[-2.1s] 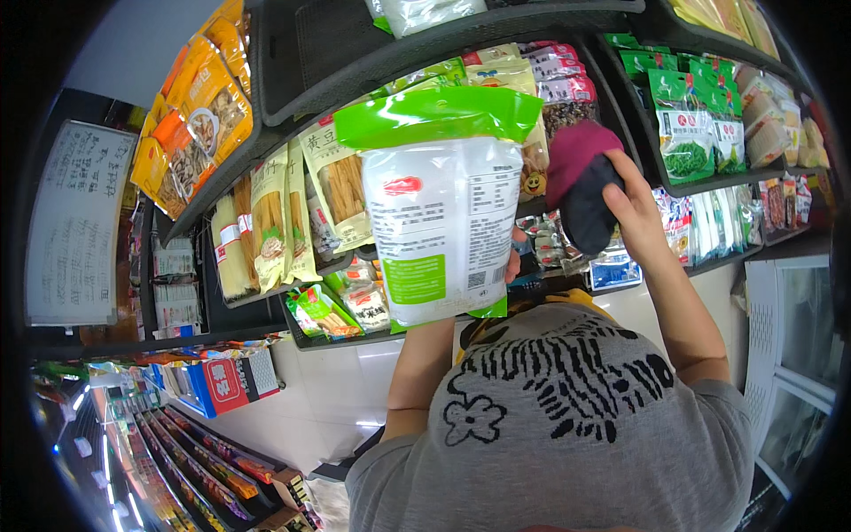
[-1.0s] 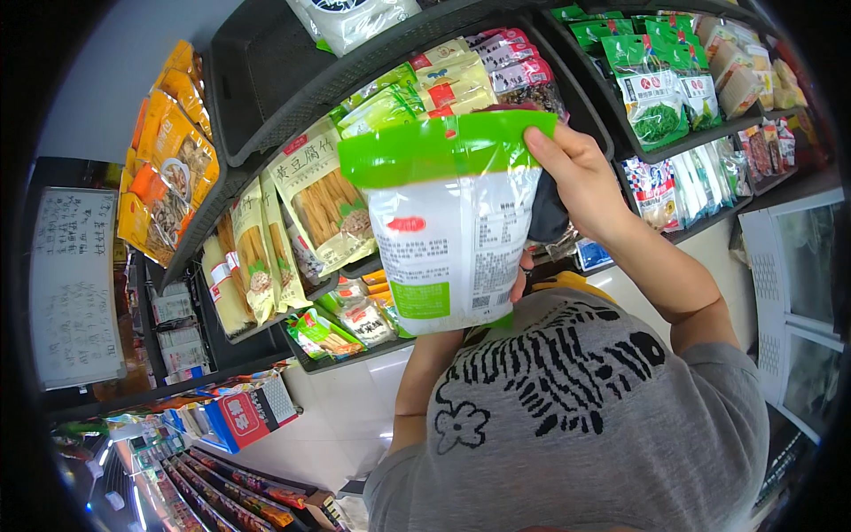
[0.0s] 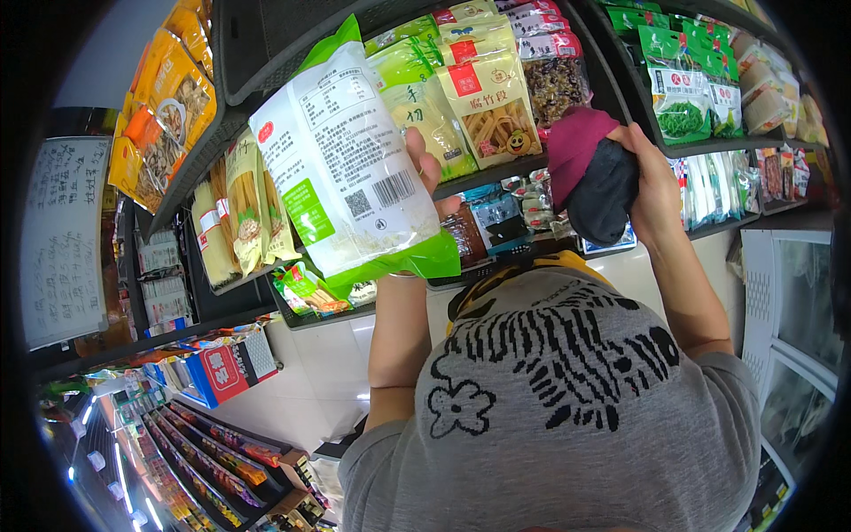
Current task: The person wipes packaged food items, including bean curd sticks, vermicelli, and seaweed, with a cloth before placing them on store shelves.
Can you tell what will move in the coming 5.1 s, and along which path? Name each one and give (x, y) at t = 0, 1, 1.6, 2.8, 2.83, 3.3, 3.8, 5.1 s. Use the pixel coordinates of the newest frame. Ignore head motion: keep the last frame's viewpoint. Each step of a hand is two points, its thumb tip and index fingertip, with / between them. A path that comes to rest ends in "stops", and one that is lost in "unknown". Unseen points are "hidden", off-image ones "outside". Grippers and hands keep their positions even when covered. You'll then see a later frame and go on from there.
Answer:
maroon and dark gray cloth: (592, 173) (588, 186) (616, 143) (608, 131) stops
green and white vermicelli bag: (348, 162) (349, 168) (337, 179) (294, 190) (294, 190) (293, 191) (285, 196) (263, 210)
left hand: (336, 175)/(383, 126) (347, 177)/(407, 137) (341, 185)/(393, 148) (304, 194)/(344, 156) (304, 194)/(344, 156) (304, 196)/(344, 158) (300, 204)/(338, 155) (275, 225)/(294, 176)
right hand: (634, 126)/(603, 130) (635, 140)/(607, 152) (618, 135)/(628, 126) (602, 134)/(605, 122) stops

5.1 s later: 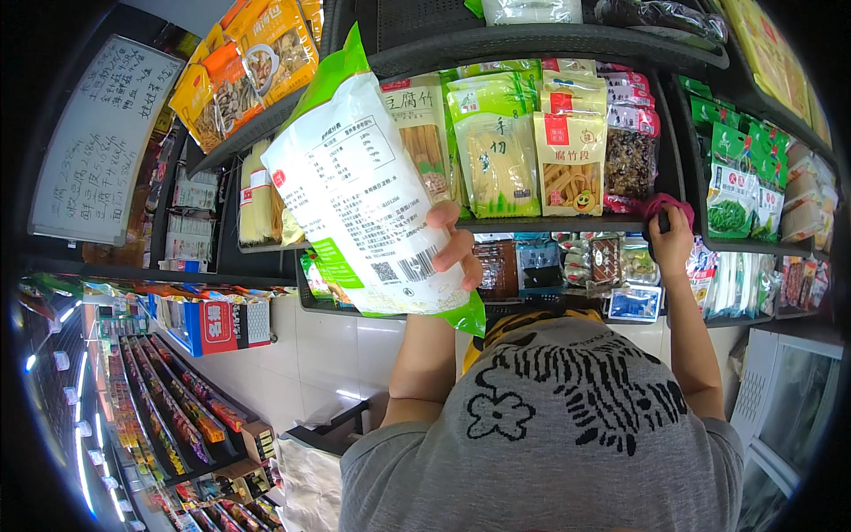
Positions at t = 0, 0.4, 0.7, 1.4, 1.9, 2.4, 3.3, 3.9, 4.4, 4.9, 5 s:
maroon and dark gray cloth: (665, 211) (664, 213) (665, 211) (665, 211) (665, 211) (664, 211) (665, 213) (664, 214) (665, 212) (648, 247) (639, 257)
green and white vermicelli bag: (366, 193) (377, 190) (390, 192) (424, 188) (429, 184) (414, 191) (384, 207) (383, 202) (407, 195) (438, 200) (444, 199)
left hand: (367, 211)/(415, 173) (358, 207)/(421, 157) (371, 202)/(424, 152) (406, 187)/(456, 152) (399, 200)/(451, 161) (410, 204)/(484, 172) (402, 231)/(440, 218) (374, 215)/(417, 156) (388, 198)/(437, 157) (420, 180)/(486, 147) (425, 177)/(490, 143)
right hand: (659, 214)/(663, 207) (659, 214)/(664, 205) (658, 213)/(664, 205) (660, 213)/(665, 204) (660, 214)/(665, 205) (659, 214)/(664, 205) (657, 217)/(664, 207) (657, 215)/(664, 206) (657, 215)/(663, 206) (660, 223)/(658, 232) (657, 226)/(651, 237)

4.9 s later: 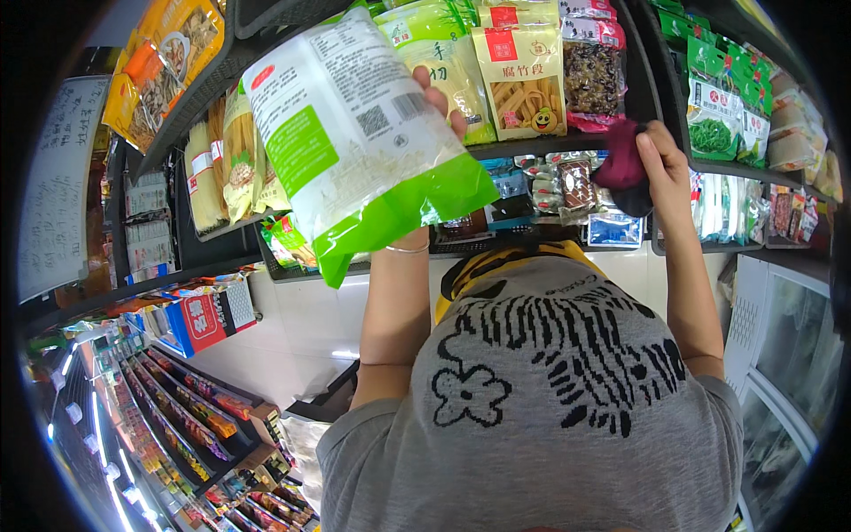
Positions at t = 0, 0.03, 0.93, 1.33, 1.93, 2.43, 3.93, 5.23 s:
maroon and dark gray cloth: (625, 166) (614, 177) (594, 177) (613, 186) (631, 207) (596, 196) (635, 242) (686, 248)
green and white vermicelli bag: (356, 140) (363, 137) (527, 96) (532, 112) (501, 134) (525, 184) (569, 123) (607, 80)
left hand: (333, 122)/(406, 68) (338, 117)/(411, 63) (451, 128)/(434, 105) (444, 100)/(440, 79) (394, 77)/(402, 71) (549, 113)/(535, 104) (547, 92)/(545, 82) unknown
right hand: (636, 138)/(635, 149) (633, 141)/(627, 155) (622, 90)/(583, 81) (647, 92)/(603, 90) (666, 122)/(619, 155) (550, 217)/(568, 176) (684, 191)/(661, 183) (717, 264)/(723, 221)

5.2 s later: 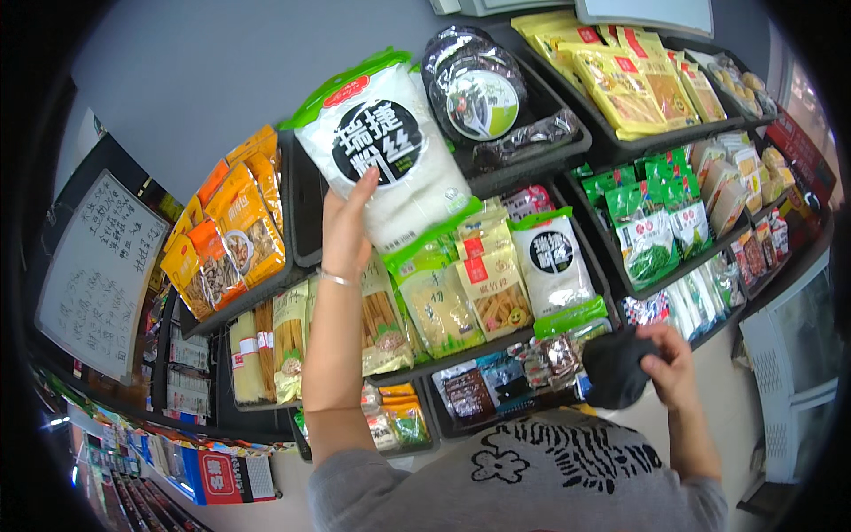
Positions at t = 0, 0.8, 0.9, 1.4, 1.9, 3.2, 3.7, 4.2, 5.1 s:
maroon and dark gray cloth: (616, 367) (490, 310) (487, 322) (485, 341) (482, 314) (575, 332) stops
green and white vermicelli bag: (386, 153) (494, 385) (492, 384) (451, 293) (432, 284) (322, 377) (311, 408) (305, 409) (294, 421)
left hand: (379, 173)/(373, 157) (477, 364)/(458, 331) (475, 362)/(455, 330) (416, 318)/(455, 308) (404, 317)/(436, 305) (334, 348)/(345, 313) (332, 380)/(328, 367) (320, 391)/(322, 387) (295, 405)/(301, 420)
right hand: (642, 364)/(641, 333) (419, 360)/(414, 327) (427, 347)/(426, 320) (467, 399)/(460, 347) (467, 380)/(458, 338) (584, 329)/(588, 307) (585, 341)/(590, 315) stops

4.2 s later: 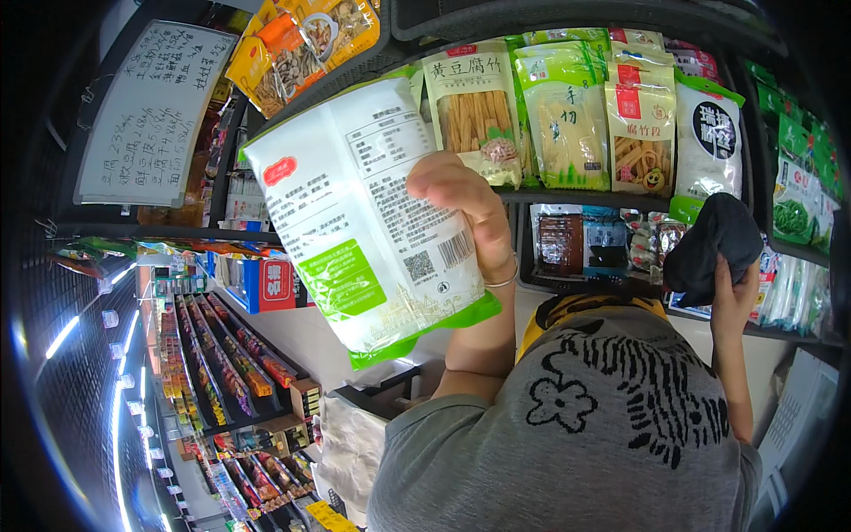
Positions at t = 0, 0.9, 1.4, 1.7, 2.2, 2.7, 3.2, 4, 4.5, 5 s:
maroon and dark gray cloth: (713, 245) (714, 247) (716, 246) (744, 272) (760, 328) (746, 301) (743, 341) (616, 136) (595, 96) (572, 195)
green and white vermicelli bag: (370, 215) (355, 228) (377, 199) (658, 160) (657, 120) (599, 99) stops
green and white vermicelli bag: outside outside outside outside outside outside outside (592, 76) (607, 214) (585, 177)
left hand: (398, 190)/(404, 184) (354, 208)/(357, 233) (390, 214)/(384, 211) (539, 142)/(561, 146) (570, 105)/(583, 115) (518, 87)/(503, 65) outside (593, 203)/(566, 144) (582, 238)/(572, 194) (546, 221)/(553, 205)
right hand: (719, 257)/(734, 231) (720, 258)/(734, 235) (719, 260)/(736, 236) (744, 281)/(763, 259) (766, 335)/(781, 325) (747, 310)/(766, 290) (746, 347)/(768, 333) (580, 148)/(572, 71) (546, 107)/(545, 86) (588, 249)/(575, 221)

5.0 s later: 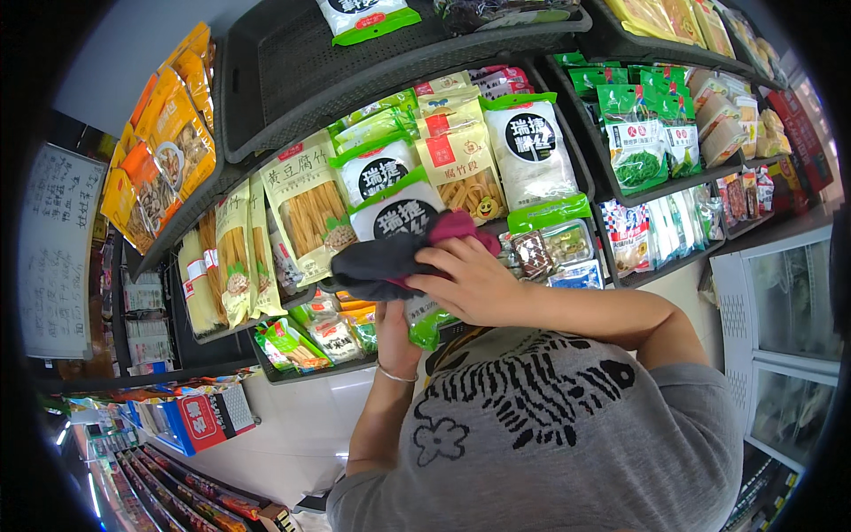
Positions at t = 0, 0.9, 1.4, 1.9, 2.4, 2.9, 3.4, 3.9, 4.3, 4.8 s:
maroon and dark gray cloth: (406, 258) (578, 284) (623, 310) (595, 257) (409, 180) (487, 198) (499, 199) (395, 202) (412, 243) (426, 274)
green and white vermicelli bag: (410, 239) (302, 206) stops
green and white vermicelli bag: (364, 13) (364, 13) outside (313, 4) (435, 279) (351, 263) (321, 241) (409, 254) (335, 252) (354, 221)
left hand: (397, 287)/(399, 270) (319, 174)/(310, 158) (348, 14)/(329, 26) (284, 31)/(293, 28) (416, 292)/(402, 247) (212, 273)/(284, 214) (289, 274)/(301, 229) (364, 266)/(372, 239) (260, 296)/(275, 254) (340, 283)/(323, 275)
right hand: (439, 297)/(415, 280) (595, 296)/(598, 278) (638, 327)/(645, 314) (622, 275)/(625, 255) (407, 193)/(418, 110) (477, 160)/(457, 170) (496, 199)/(490, 183) (384, 228)/(363, 172) (413, 264)/(393, 231) (416, 284)/(405, 264)

